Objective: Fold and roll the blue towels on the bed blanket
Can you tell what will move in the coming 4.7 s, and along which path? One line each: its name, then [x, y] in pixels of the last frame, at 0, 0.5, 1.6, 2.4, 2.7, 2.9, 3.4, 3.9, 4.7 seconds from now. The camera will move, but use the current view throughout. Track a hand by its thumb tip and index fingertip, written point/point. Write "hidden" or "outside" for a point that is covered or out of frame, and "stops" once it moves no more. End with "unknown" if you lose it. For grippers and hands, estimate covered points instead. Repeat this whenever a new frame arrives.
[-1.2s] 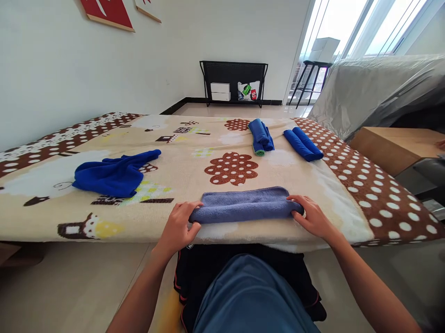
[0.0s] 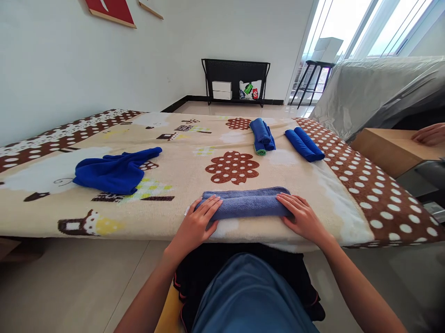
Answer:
grey-blue towel: [246, 204] [247, 202] [246, 203] [245, 203] [245, 202] [246, 202] [245, 201] [255, 189] [281, 155]
left hand: [215, 219]/[225, 202] [200, 214]/[207, 201] [244, 214]/[248, 195] [220, 212]/[222, 196] [208, 213]/[211, 197] [207, 212]/[210, 198] [206, 210]/[209, 196] [212, 214]/[211, 199] [261, 234]/[258, 211]
right hand: [284, 215]/[277, 197] [293, 209]/[289, 194] [255, 214]/[246, 194] [273, 209]/[266, 194] [281, 210]/[276, 192] [282, 211]/[278, 192] [281, 205]/[277, 192] [290, 179]/[289, 164] [274, 123]/[279, 109]

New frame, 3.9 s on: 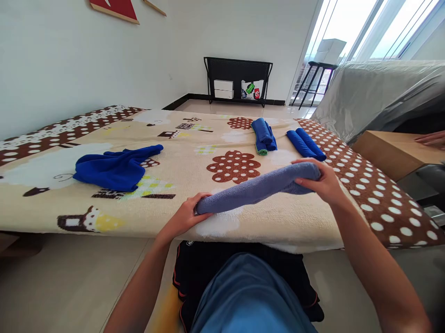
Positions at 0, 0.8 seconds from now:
grey-blue towel: [257, 189] [285, 155]
left hand: [213, 212]/[213, 198] [262, 233]/[259, 211]
right hand: [293, 180]/[292, 164] [282, 121]/[286, 108]

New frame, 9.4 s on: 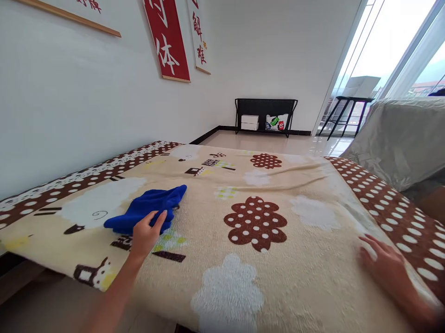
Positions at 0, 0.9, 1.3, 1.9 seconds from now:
royal blue towel: [149, 208] [224, 261] [231, 269] [228, 264]
left hand: [167, 213]/[164, 215] [263, 278]/[258, 289] [267, 286]/[281, 275] [261, 294]/[265, 291]
right hand: [352, 246]/[343, 238] [272, 271]/[269, 266] [279, 281]/[274, 284] [272, 291]/[271, 297]

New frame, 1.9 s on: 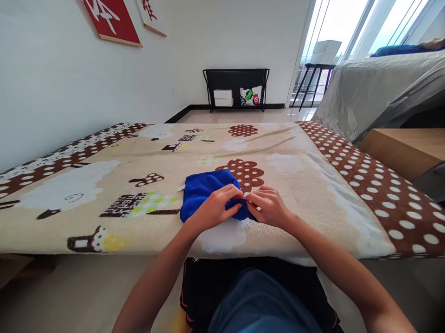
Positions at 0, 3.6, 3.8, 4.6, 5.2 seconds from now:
royal blue towel: [212, 192] hidden hidden [238, 175] [240, 192]

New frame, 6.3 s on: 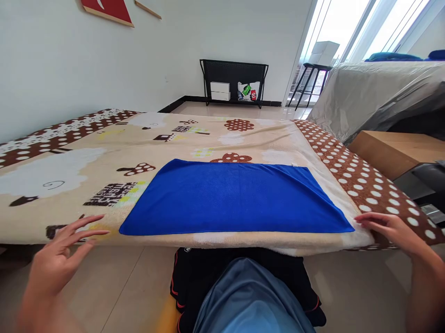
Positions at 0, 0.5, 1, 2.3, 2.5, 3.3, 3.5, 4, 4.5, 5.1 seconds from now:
right hand: [362, 224]/[357, 222] [249, 182]/[242, 178] [278, 173]/[274, 166] [303, 173]/[302, 168] stops

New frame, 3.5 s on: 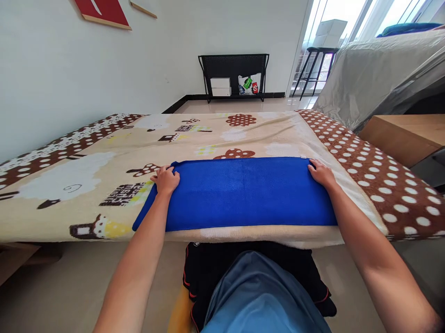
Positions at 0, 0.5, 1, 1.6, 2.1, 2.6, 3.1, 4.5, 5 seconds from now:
left hand: [176, 171]/[176, 169] [178, 171]/[176, 168] [179, 170]/[171, 167] [238, 166]/[235, 157] [230, 166]/[226, 159] [203, 166]/[197, 161] [184, 167]/[175, 163] [249, 207]/[248, 191] [249, 207]/[247, 191]

